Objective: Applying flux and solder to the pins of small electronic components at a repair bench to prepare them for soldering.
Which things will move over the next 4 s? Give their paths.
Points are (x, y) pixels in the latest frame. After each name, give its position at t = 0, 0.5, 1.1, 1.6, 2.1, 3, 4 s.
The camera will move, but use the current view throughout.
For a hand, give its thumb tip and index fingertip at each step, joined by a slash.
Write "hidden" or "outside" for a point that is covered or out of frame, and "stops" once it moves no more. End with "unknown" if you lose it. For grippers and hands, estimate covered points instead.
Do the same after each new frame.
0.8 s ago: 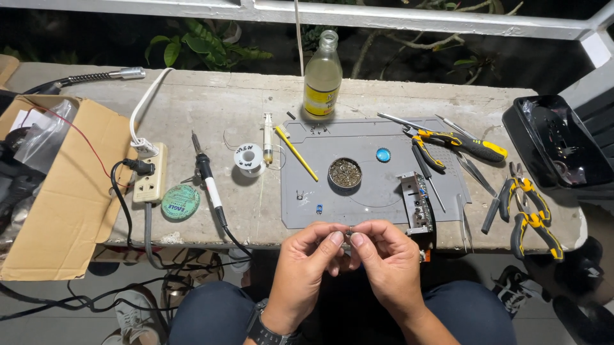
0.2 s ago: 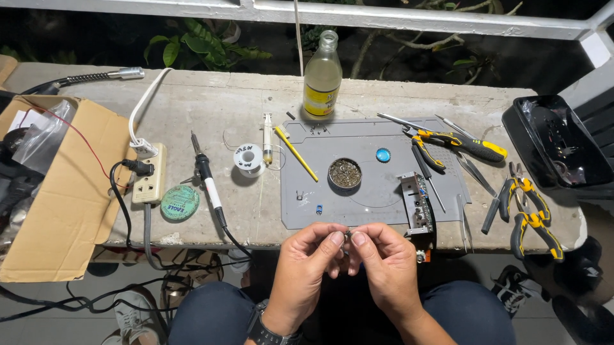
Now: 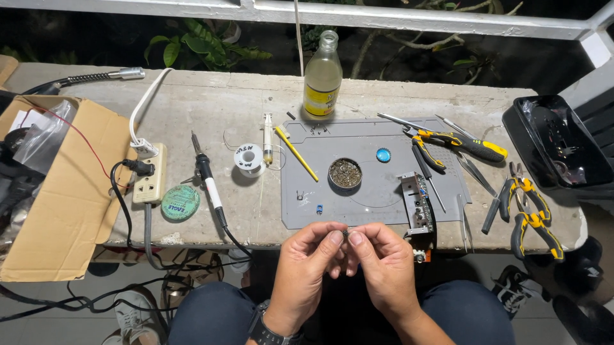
small yellow brush: (296, 153) (296, 153) (297, 139) (349, 224) (346, 225) (340, 227) (359, 216)
tiny metal electronic component: (345, 236) (305, 223) (311, 225) (315, 226) (318, 224) (312, 223) (316, 227)
left hand: (341, 235)/(346, 231) (301, 219)/(302, 215) (276, 212)/(277, 209) (311, 224)/(316, 221) stops
right hand: (353, 236)/(347, 239) (339, 205)/(334, 209) (305, 143)/(304, 138) (353, 227)/(346, 221) (350, 229)/(345, 225) (343, 229)/(338, 224) (363, 219)/(355, 214)

